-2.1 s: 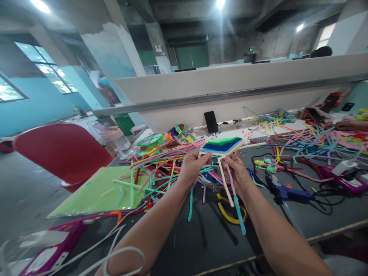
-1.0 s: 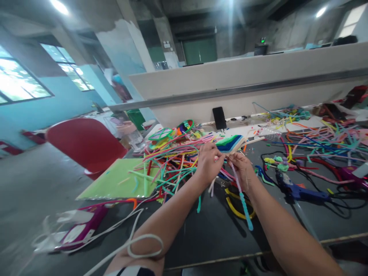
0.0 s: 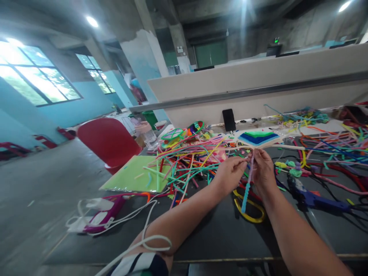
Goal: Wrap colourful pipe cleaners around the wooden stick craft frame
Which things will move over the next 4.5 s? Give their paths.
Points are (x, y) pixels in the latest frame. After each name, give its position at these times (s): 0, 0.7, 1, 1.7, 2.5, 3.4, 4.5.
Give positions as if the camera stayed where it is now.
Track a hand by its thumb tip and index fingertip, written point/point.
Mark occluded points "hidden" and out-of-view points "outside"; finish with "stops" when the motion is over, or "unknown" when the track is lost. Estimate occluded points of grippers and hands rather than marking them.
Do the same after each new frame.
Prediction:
striped pipe cleaner craft with stem: (257, 140) (242, 146) (239, 147) (226, 142) (228, 144) (227, 144) (233, 147)
cream pipe cleaner: (254, 149) (240, 156) (238, 156) (230, 150) (230, 152) (230, 154) (235, 155)
left hand: (247, 164)/(251, 163) (243, 158)/(245, 160) (241, 155)/(240, 162) (231, 149)/(231, 156) (232, 151)/(232, 158) (233, 152)/(232, 159) (237, 155)/(235, 162)
right hand: (255, 151)/(255, 152) (241, 158)/(240, 161) (238, 160)/(238, 163) (248, 161)/(249, 149) (245, 156)/(245, 150) (245, 156)/(243, 153) (246, 155)/(244, 154)

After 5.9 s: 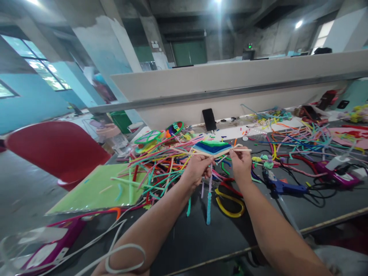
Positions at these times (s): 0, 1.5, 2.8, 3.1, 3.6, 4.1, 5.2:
striped pipe cleaner craft with stem: (212, 147) (212, 147) (214, 149) (217, 150) (209, 160) (198, 173) (197, 179)
cream pipe cleaner: (213, 156) (213, 156) (215, 157) (217, 159) (206, 173) (201, 180) (199, 185)
left hand: (216, 156)/(214, 163) (215, 156)/(214, 163) (218, 158)/(217, 163) (215, 162)/(213, 166) (218, 161)/(214, 154) (215, 163)/(213, 160) (216, 169)/(213, 171)
right hand: (231, 150)/(233, 151) (232, 149)/(235, 151) (235, 148)/(236, 152) (237, 148)/(238, 152) (220, 156)/(222, 159) (218, 158)/(218, 160) (215, 158)/(218, 167)

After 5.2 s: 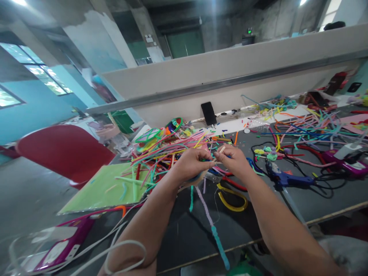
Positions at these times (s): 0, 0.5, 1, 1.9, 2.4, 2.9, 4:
striped pipe cleaner craft with stem: (197, 176) (192, 176) (194, 174) (194, 175) (193, 174) (192, 173) (189, 180)
cream pipe cleaner: (199, 182) (195, 183) (197, 180) (200, 182) (198, 181) (198, 181) (191, 189)
left hand: (216, 164)/(213, 166) (215, 165)/(212, 168) (212, 159)/(211, 160) (214, 162)/(214, 163) (213, 159)/(209, 163) (211, 159)/(209, 162) (210, 173)/(210, 174)
right hand: (214, 154)/(218, 162) (219, 153)/(218, 157) (214, 153)/(217, 158) (215, 153)/(217, 157) (216, 151)/(215, 157) (216, 152)/(219, 157) (215, 168)/(215, 170)

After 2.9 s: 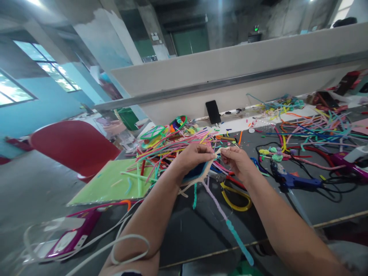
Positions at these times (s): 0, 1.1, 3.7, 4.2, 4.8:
striped pipe cleaner craft with stem: (197, 171) (194, 177) (192, 173) (194, 174) (189, 175)
cream pipe cleaner: (202, 179) (195, 186) (194, 179) (195, 179) (189, 180)
left hand: (216, 157)/(213, 160) (214, 172)/(215, 173) unknown
right hand: (221, 150)/(224, 156) (220, 166)/(219, 168) (213, 160)/(212, 162) (213, 163)/(217, 167) (211, 170)/(213, 172)

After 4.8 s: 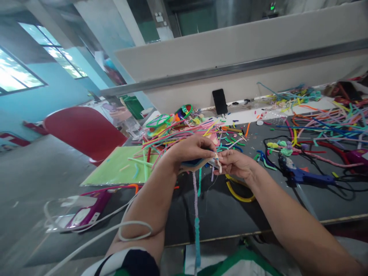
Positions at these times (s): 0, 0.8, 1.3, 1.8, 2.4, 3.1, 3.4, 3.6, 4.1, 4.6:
striped pipe cleaner craft with stem: (194, 163) (195, 163) (219, 125) (232, 120) (218, 127) (242, 154) (240, 155) (240, 157) (243, 157) (242, 166)
cream pipe cleaner: (195, 169) (195, 169) (213, 134) (225, 130) (211, 136) (234, 161) (233, 162) (232, 163) (235, 161) (231, 170)
left hand: (216, 156)/(216, 157) (216, 157)/(216, 157) (194, 125)/(198, 112) unknown
right hand: (217, 159)/(219, 162) (218, 159)/(217, 160) (240, 139)/(238, 141) (249, 136)/(246, 138) (240, 146)/(234, 139) (236, 138)/(236, 142) (235, 138)/(234, 144) (231, 143)/(229, 144) (232, 142)/(233, 149) (228, 149)/(228, 154)

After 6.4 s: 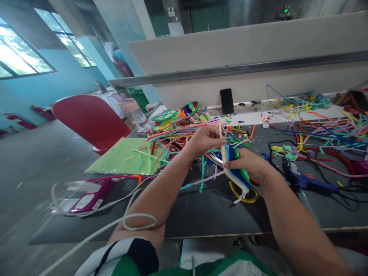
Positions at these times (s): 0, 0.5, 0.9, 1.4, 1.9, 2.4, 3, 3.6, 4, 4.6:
striped pipe cleaner craft with stem: (236, 169) (241, 173) (242, 175) (241, 175) (242, 176) (243, 173) stops
cream pipe cleaner: (226, 171) (230, 174) (232, 178) (230, 177) (231, 179) (233, 180) (235, 174) (235, 172) stops
left hand: (231, 142)/(222, 143) (234, 146)/(226, 146) (234, 146)/(226, 148) (233, 145)/(224, 147) (234, 146)/(226, 147) (233, 143)/(235, 141) (234, 154)/(227, 154) (222, 156)/(221, 159) (229, 159)/(226, 161) (228, 154)/(223, 161)
right hand: (226, 167)/(228, 164) (226, 155)/(226, 154) (225, 158)/(227, 158) (224, 155)/(225, 156) (225, 154)/(225, 158) (229, 154)/(229, 156) (233, 148)/(232, 152) (232, 147)/(231, 151) (237, 143)/(235, 148) (234, 145)/(232, 151)

